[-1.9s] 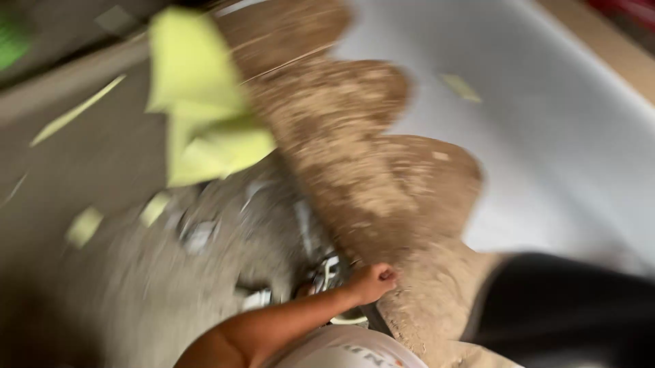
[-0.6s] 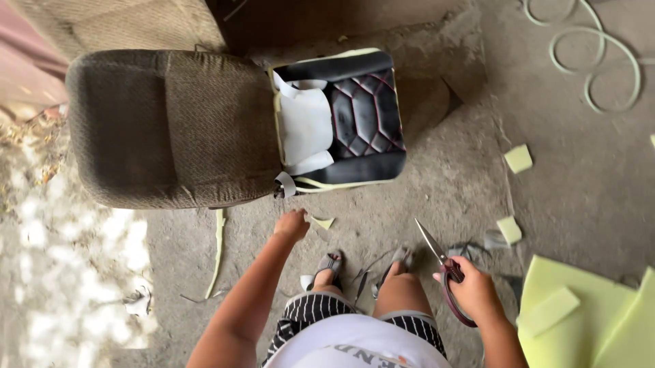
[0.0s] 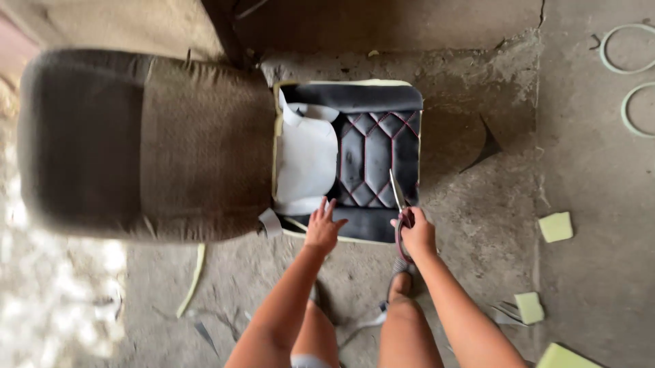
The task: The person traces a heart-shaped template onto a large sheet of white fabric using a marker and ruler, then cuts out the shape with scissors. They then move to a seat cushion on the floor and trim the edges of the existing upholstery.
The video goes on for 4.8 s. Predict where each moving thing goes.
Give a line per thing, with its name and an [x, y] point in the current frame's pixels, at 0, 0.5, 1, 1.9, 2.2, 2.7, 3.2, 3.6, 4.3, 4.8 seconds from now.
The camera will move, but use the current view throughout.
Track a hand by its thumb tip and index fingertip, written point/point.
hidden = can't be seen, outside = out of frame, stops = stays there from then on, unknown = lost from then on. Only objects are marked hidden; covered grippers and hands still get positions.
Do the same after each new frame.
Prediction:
scissors with maroon handles: [401, 215] [371, 216] [367, 216] [367, 212] [366, 213] [365, 213] [332, 233] [317, 226] [299, 210] [300, 210]
black quilted seat cover with red stitching: [350, 160] [350, 161] [334, 173] [348, 156] [342, 161] [342, 165] [339, 175] [337, 175] [330, 174] [328, 178]
left hand: [336, 227]/[347, 220] [264, 189]/[262, 186] [225, 189]/[224, 168] [315, 200]/[318, 191] [270, 212]/[265, 193] [276, 214]/[276, 216] [275, 225]/[279, 220] [276, 223]/[277, 220] [271, 223]/[273, 219] [267, 225]/[268, 221]
right hand: [392, 220]/[406, 210] [365, 222]/[377, 210] [359, 218]/[373, 212] [360, 214]/[373, 206] [359, 215]/[371, 209] [357, 215]/[371, 208] [327, 238]/[328, 241] [304, 222]/[317, 229] [291, 219]/[299, 217] [288, 214]/[301, 214]

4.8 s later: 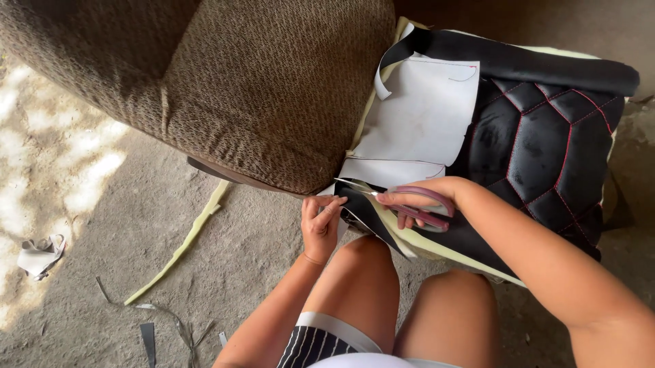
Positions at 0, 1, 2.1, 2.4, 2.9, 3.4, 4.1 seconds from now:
scissors with maroon handles: [394, 200] [482, 219] [535, 207] [527, 208] outside [640, 222] [562, 166]
black quilted seat cover with red stitching: [481, 151] [478, 155] [476, 158] [469, 152] [471, 159] [471, 159] [464, 151]
black vinyl offcut with thin foam strip: hidden [272, 265] [278, 279] stops
left hand: [337, 205]/[345, 197] [253, 255]/[256, 245] [433, 230]/[432, 195] [424, 231]/[423, 205] [501, 268]/[498, 264] [555, 148]/[580, 124] [564, 145]/[566, 124]
right hand: [379, 199]/[386, 211] [465, 238]/[481, 221] [532, 227]/[555, 200] [519, 213]/[543, 202] outside [654, 212]/[631, 222] [549, 161]/[564, 162]

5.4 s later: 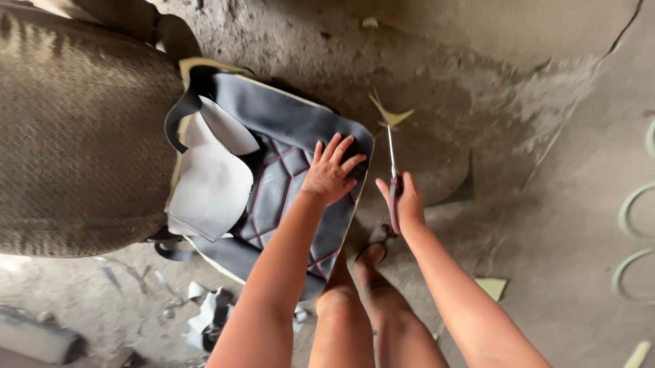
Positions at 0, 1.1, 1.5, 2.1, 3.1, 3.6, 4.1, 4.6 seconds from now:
scissors with maroon handles: [394, 182] [304, 74] [230, 86] [211, 90] [263, 75] [311, 108] [370, 149] [378, 161]
black quilted seat cover with red stitching: [266, 184] [259, 175] [264, 184] [249, 178] [241, 175] [263, 188] [309, 245] [285, 216]
left hand: [355, 184]/[365, 156] [252, 116]/[233, 97] [243, 116]/[231, 102] [252, 115]/[244, 122] [237, 101]/[180, 92] [256, 257]/[259, 282] [277, 334]/[277, 340] [256, 162]/[223, 147]
right hand: [375, 181]/[397, 180] [297, 85]/[298, 69] [234, 97]/[222, 77] [214, 97]/[196, 89] [255, 87]/[261, 69] [304, 122]/[310, 101] [375, 170]/[375, 152] [376, 177]/[382, 162]

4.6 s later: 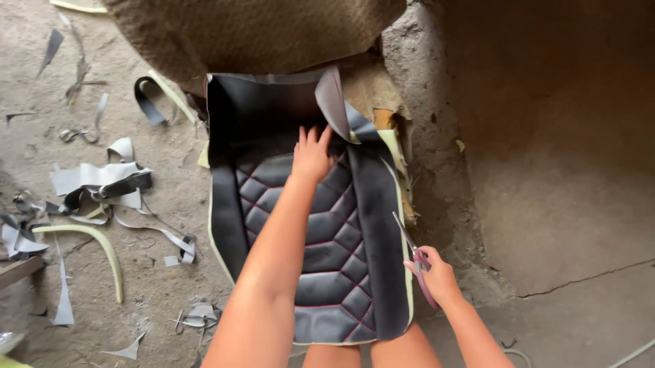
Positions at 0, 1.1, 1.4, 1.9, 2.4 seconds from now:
scissors with maroon handles: [417, 256] [391, 167] [389, 168] [384, 170] [423, 140]
black quilted seat cover with red stitching: [307, 210] [297, 173] stops
left hand: [336, 159]/[330, 124] [384, 160]/[395, 153] [386, 160]/[398, 152] [393, 170]/[402, 150] [456, 155]/[477, 120]
right hand: [406, 264]/[416, 258] [388, 165]/[374, 157] [381, 167]/[377, 162] [375, 171]/[380, 172] [398, 175]/[407, 174]

